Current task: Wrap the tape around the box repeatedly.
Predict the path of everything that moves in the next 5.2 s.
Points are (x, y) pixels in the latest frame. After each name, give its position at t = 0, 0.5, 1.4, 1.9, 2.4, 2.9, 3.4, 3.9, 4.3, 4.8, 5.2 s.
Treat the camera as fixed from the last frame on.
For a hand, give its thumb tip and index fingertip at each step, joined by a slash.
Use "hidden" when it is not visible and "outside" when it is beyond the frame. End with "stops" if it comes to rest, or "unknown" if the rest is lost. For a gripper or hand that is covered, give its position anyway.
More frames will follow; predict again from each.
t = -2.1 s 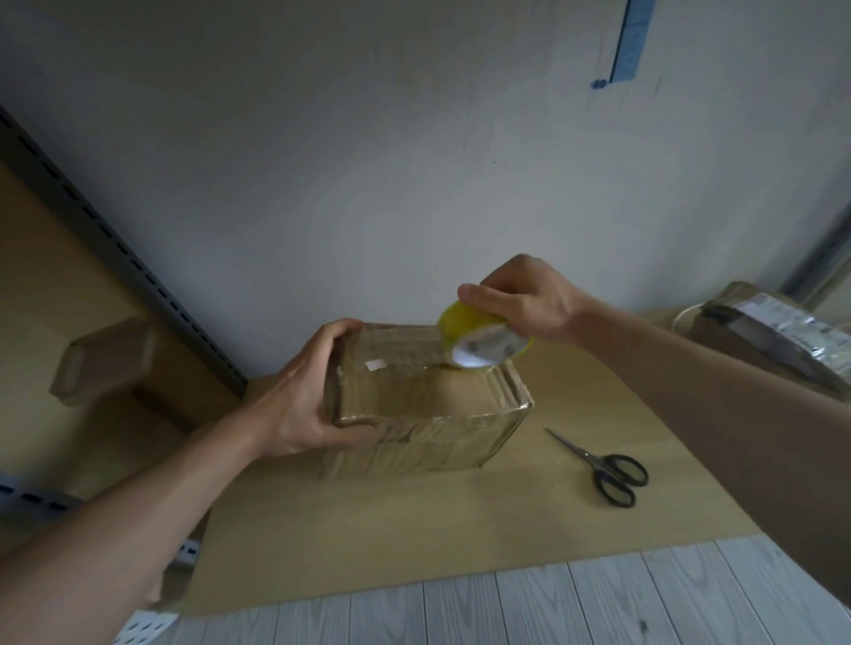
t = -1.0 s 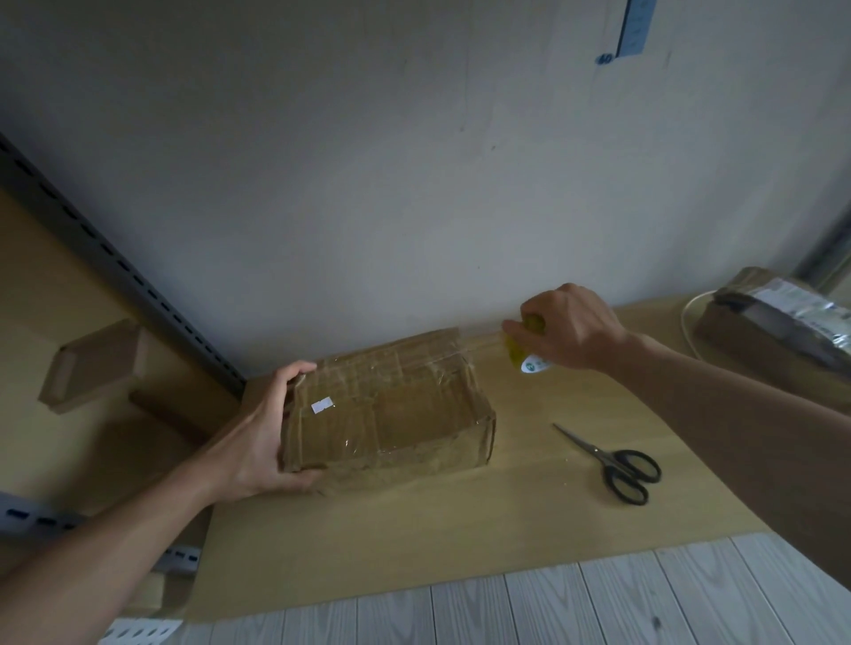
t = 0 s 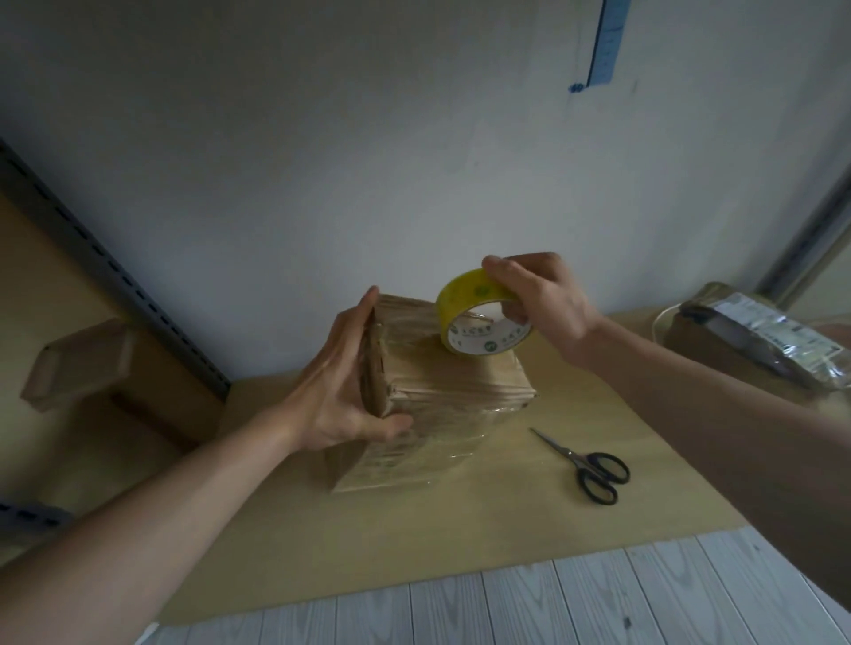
brown cardboard box: (423, 392) (409, 395) (391, 399) (374, 403) (370, 423) (426, 412) (410, 412) (399, 418) (401, 428) (400, 411) (401, 410)
yellow roll of clear tape: (484, 314) (510, 316) (528, 351) (489, 387) (473, 386) (433, 344) (518, 340) (497, 366) (501, 368) (449, 320) (513, 359)
left hand: (410, 425)/(375, 288) (381, 430)/(370, 313) (344, 441)/(352, 343) (343, 430)/(347, 338) (440, 421)/(456, 310) (381, 447)/(375, 329) (348, 458)/(348, 346) (344, 478)/(341, 351) (477, 439)/(465, 313) (418, 424)/(384, 294) (416, 432)/(412, 315)
right hand: (482, 259)/(509, 300) (485, 276)/(534, 298) (508, 326)/(546, 346) (464, 356)/(498, 379) (453, 349)/(493, 372) (419, 298)/(464, 335) (490, 315)/(534, 331) (470, 344)/(517, 362) (481, 336)/(512, 359) (432, 258)/(483, 297) (491, 309)/(540, 337)

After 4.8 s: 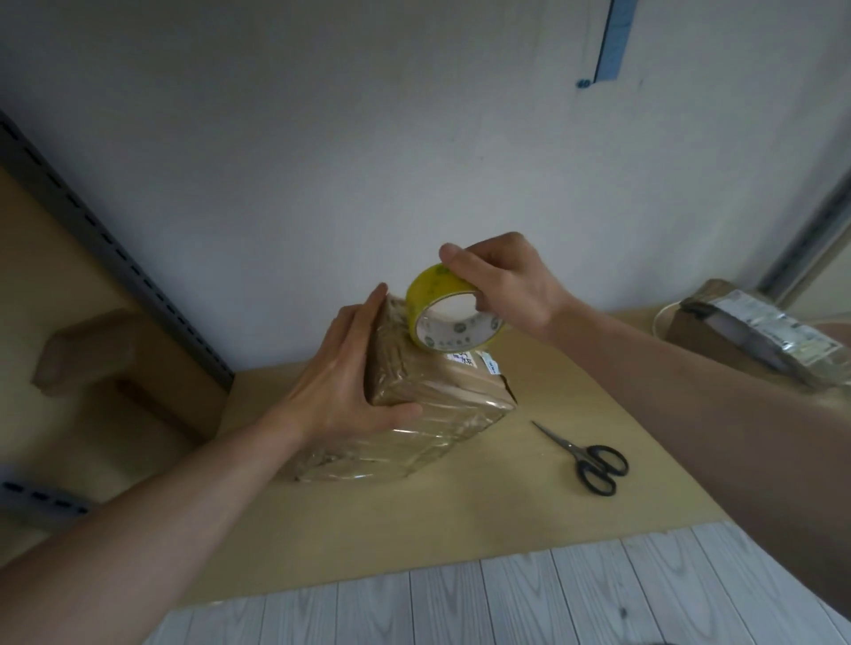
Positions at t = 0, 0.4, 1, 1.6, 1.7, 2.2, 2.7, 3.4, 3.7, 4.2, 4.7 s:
brown cardboard box: (406, 399) (406, 398) (399, 388) (362, 402) (371, 407) (380, 403) (381, 411) (347, 411) (331, 411) (317, 418) (318, 428)
yellow roll of clear tape: (455, 310) (516, 350) (527, 370) (467, 391) (481, 389) (482, 387) (459, 332) (482, 362) (500, 371) (465, 390) (431, 416)
left hand: (423, 411)/(391, 284) (421, 419)/(419, 305) (378, 410)/(372, 316) (387, 412)/(374, 317) (417, 421)/(403, 321) (435, 406)/(448, 306) (416, 407)/(396, 287) (340, 412)/(343, 327) (303, 418)/(309, 338) (277, 440)/(294, 351) (362, 480)/(373, 345)
right hand: (440, 249)/(489, 287) (496, 300)/(543, 329) (501, 340)/(547, 362) (436, 343)/(460, 373) (453, 343)/(476, 371) (452, 335)/(471, 364) (445, 291)/(442, 304) (442, 329)/(488, 348) (465, 333)/(511, 354) (442, 361)/(485, 376) (404, 380)/(446, 400)

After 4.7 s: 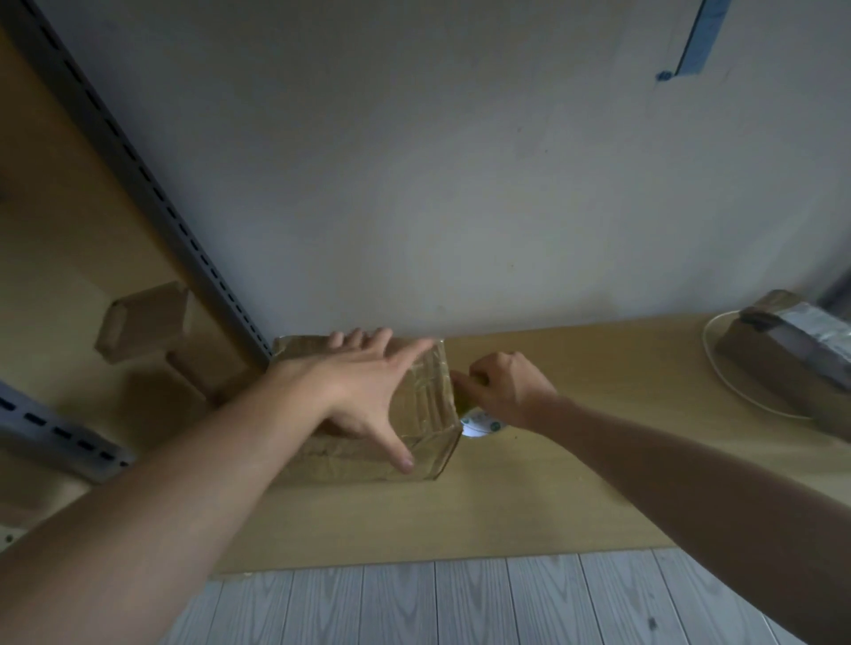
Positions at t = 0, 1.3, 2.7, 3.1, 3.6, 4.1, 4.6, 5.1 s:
brown cardboard box: (370, 412) (430, 370) (413, 377) (450, 373) (437, 367) (412, 377) (386, 392) (392, 396)
yellow roll of clear tape: (477, 410) (577, 337) (496, 367) (505, 315) (545, 328) (555, 363) (498, 384) (523, 341)
left hand: (413, 467)/(424, 334) (405, 393)/(400, 299) (469, 385)/(469, 290) (460, 361)/(443, 279) (411, 366)/(407, 293) (361, 387)/(359, 317) (398, 421)/(401, 295) (474, 397)/(465, 318)
right hand: (451, 372)/(494, 394) (553, 300)/(601, 331) (468, 315)/(513, 338) (492, 260)/(539, 299) (522, 299)/(560, 324) (536, 334)/(578, 352) (481, 356)/(523, 374) (499, 303)/(551, 324)

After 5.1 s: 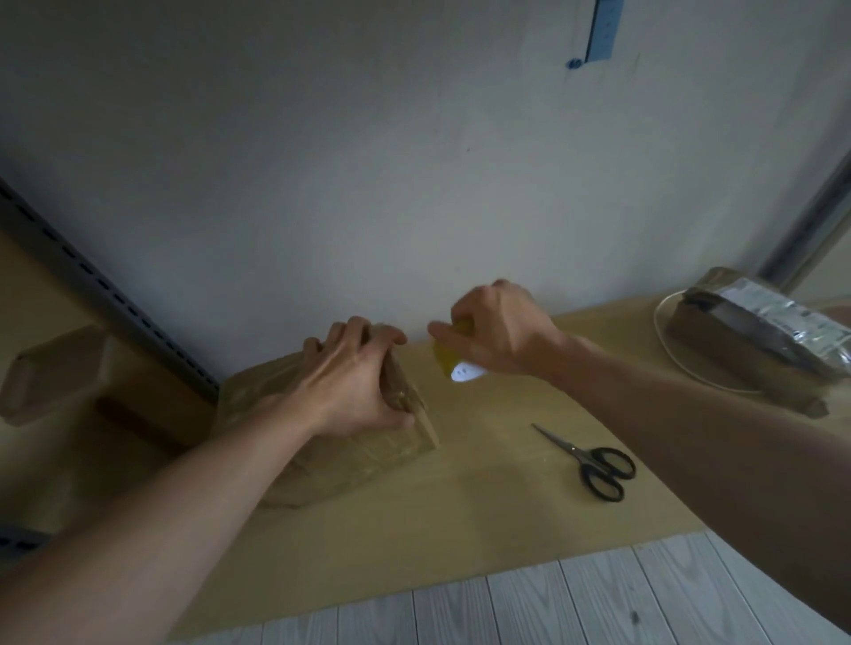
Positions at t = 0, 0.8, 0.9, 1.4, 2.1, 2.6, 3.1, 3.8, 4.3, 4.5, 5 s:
brown cardboard box: (330, 426) (390, 422) (392, 421) (383, 406) (367, 412) (350, 427) (388, 422) (366, 409) (336, 423) (324, 431) (332, 450)
yellow roll of clear tape: (460, 351) (464, 324) (466, 333) (517, 338) (489, 389) (463, 393) (447, 332) (494, 360) (476, 391) (458, 418) (447, 398)
left hand: (417, 415)/(404, 331) (441, 400)/(404, 313) (442, 404)/(404, 315) (381, 410)/(347, 335) (347, 412)/(336, 353) (393, 439)/(361, 367) (442, 386)/(402, 316) (325, 432)/(307, 360) (281, 464)/(266, 389) (266, 495)/(249, 415) (429, 435)/(410, 343)
right hand: (432, 314)/(486, 331) (431, 294)/(493, 308) (433, 295)/(495, 310) (497, 291)/(540, 316) (459, 347)/(503, 365) (430, 350)/(471, 368) (416, 262)/(470, 294) (477, 317)/(527, 342) (454, 356)/(497, 372) (434, 377)/(476, 395) (423, 352)/(475, 367)

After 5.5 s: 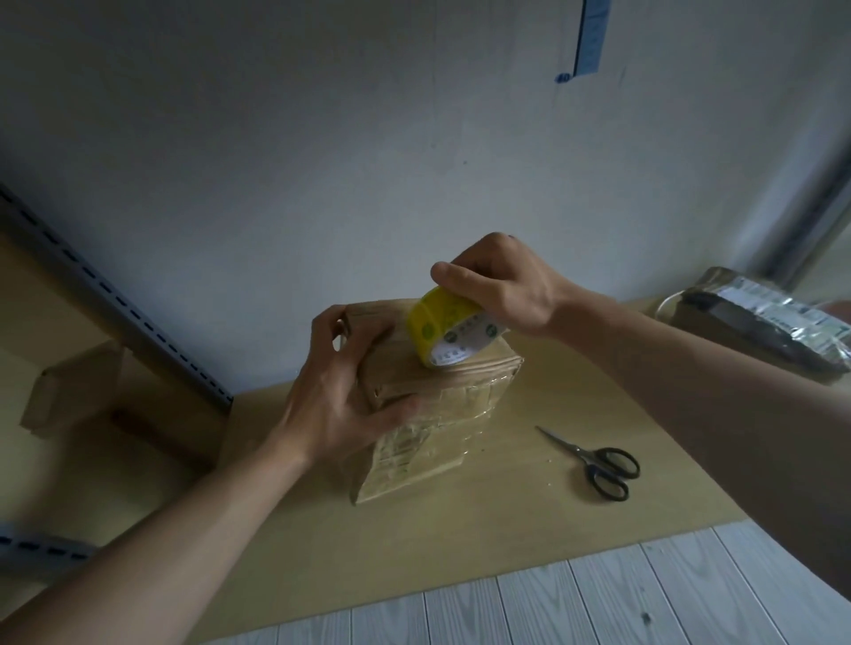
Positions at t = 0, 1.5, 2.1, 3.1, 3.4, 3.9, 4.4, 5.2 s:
brown cardboard box: (423, 396) (383, 416) (434, 404) (402, 404) (419, 402) (420, 415) (444, 428) (424, 429)
yellow roll of clear tape: (453, 327) (482, 383) (426, 341) (523, 345) (528, 343) (524, 327) (497, 336) (562, 363)
left hand: (420, 406)/(396, 324) (431, 426)/(413, 318) (411, 408)/(389, 331) (362, 464)/(345, 377) (445, 420)/(406, 309) (484, 387)/(448, 291) (452, 429)/(430, 336) (407, 447)/(367, 354)
right hand: (432, 267)/(488, 298) (448, 346)/(498, 364) (410, 276)/(450, 330) (491, 321)/(535, 327) (498, 313)/(545, 321) (489, 284)/(539, 295) (452, 279)/(512, 289) (521, 311)/(572, 335)

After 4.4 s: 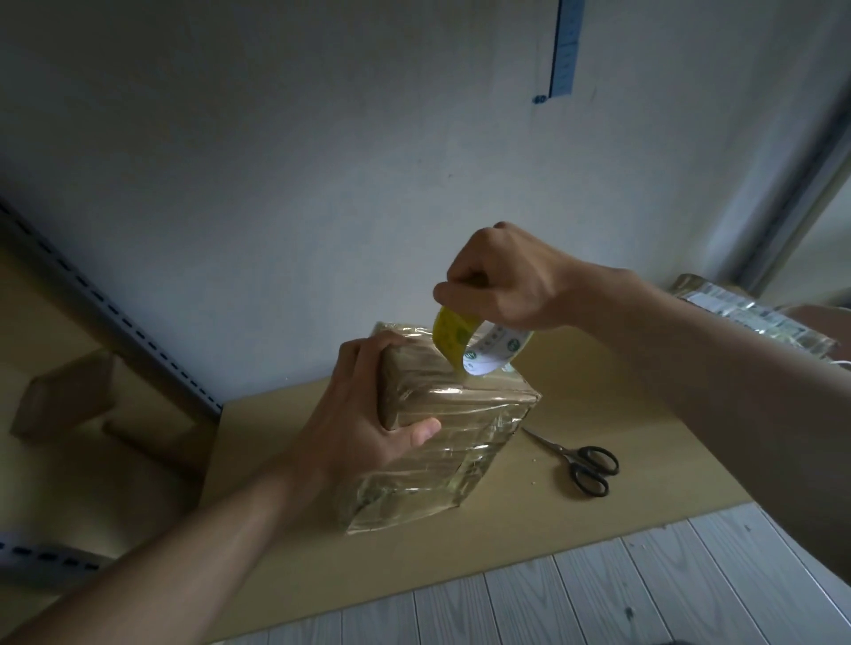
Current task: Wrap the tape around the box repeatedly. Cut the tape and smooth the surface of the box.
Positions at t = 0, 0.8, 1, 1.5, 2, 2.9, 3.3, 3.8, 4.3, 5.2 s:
brown cardboard box: (432, 426) (413, 428) (408, 430) (402, 433) (397, 432) (362, 454) (359, 452) (351, 447) (346, 446) (368, 477)
yellow roll of clear tape: (480, 338) (541, 363) (538, 379) (526, 400) (507, 416) (464, 427) (477, 420) (506, 420) (477, 444) (453, 472)
left hand: (440, 427)/(418, 339) (397, 446)/(358, 357) (389, 448)/(351, 364) (381, 451)/(345, 367) (375, 450)/(336, 370) (426, 429)/(438, 370) (446, 425)/(438, 393) (433, 412)/(426, 393) (425, 413)/(436, 398) (484, 451)/(486, 428)
right hand: (438, 285)/(494, 295) (503, 315)/(550, 337) (502, 347)/(548, 359) (498, 373)/(550, 385) (496, 386)/(535, 401) (449, 395)/(480, 405) (463, 376)/(500, 408) (488, 373)/(524, 403) (458, 409)/(500, 435) (544, 434)/(559, 436)

